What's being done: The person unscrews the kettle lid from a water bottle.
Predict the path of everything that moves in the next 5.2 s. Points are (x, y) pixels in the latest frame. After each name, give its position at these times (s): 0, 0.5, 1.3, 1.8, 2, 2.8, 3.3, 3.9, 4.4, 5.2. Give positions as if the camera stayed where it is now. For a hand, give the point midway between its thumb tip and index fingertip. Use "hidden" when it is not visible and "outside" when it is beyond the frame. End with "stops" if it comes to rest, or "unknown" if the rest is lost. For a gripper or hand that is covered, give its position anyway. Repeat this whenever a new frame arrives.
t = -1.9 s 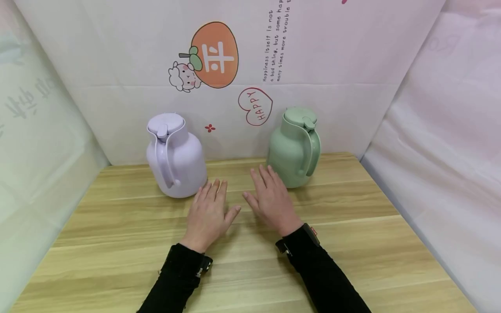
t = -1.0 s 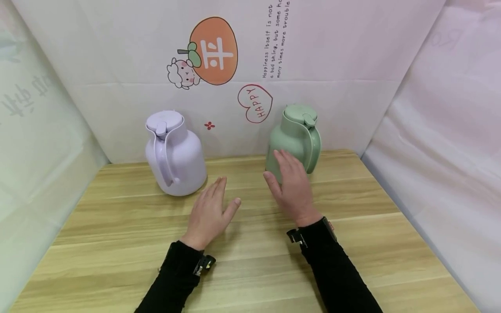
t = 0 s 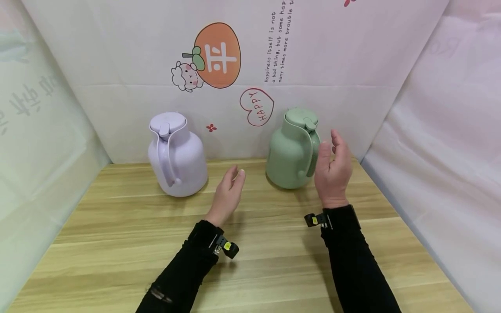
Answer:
green kettle: (292, 155) (292, 155) (292, 155) (292, 155) (295, 155) (293, 156) (290, 157) (285, 159) (282, 160) (274, 163)
green kettle lid: (301, 116) (301, 116) (301, 116) (301, 116) (302, 117) (300, 118) (297, 119) (292, 121) (288, 121) (280, 125)
left hand: (244, 167) (253, 160) (266, 152) (274, 149) (274, 150) unknown
right hand: (334, 137) (348, 136) (339, 142) (325, 143) (323, 145) (323, 144) (316, 149) (311, 151) (310, 150) (303, 154)

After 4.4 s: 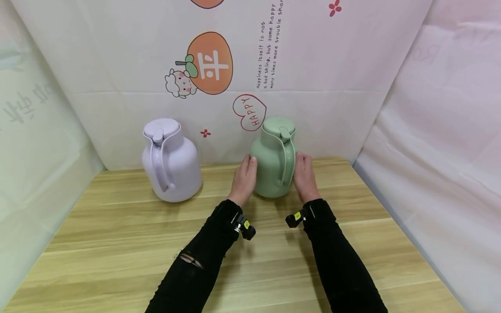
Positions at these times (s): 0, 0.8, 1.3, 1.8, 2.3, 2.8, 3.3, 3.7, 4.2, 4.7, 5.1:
green kettle: (273, 163) (266, 166) (262, 169) (259, 171) (257, 174) (254, 177) (252, 179) (251, 182) (250, 183) stops
green kettle lid: (279, 125) (271, 129) (266, 131) (262, 133) (259, 135) (256, 138) (254, 141) (253, 143) (252, 145) stops
left hand: (255, 155) (249, 157) (244, 159) (240, 161) (236, 163) (233, 167) (230, 170) (228, 173) (227, 176) (226, 179) (226, 181)
right hand: (302, 153) (295, 157) (292, 158) (286, 159) (284, 161) (280, 164) (279, 167) (278, 169) (278, 170) stops

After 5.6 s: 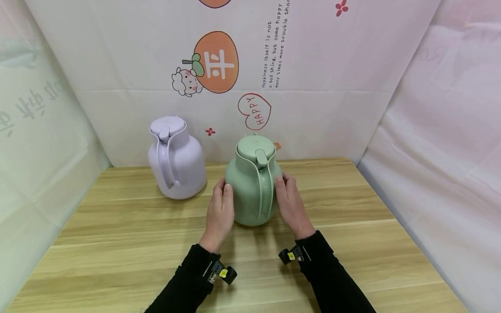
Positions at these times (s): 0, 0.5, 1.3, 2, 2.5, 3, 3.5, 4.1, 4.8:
left hand: (231, 180) (231, 180) (229, 180) (227, 174) (229, 174) (230, 174) (231, 175) (230, 174) (228, 156)
right hand: (283, 173) (284, 173) (289, 171) (287, 177) (267, 191) (261, 192) stops

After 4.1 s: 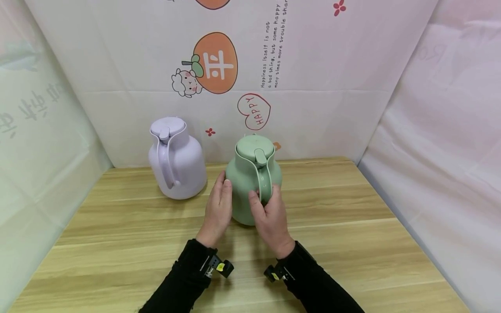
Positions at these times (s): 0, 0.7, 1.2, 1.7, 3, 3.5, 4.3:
left hand: (230, 174) (227, 155) (253, 138) (271, 148) (274, 155) stops

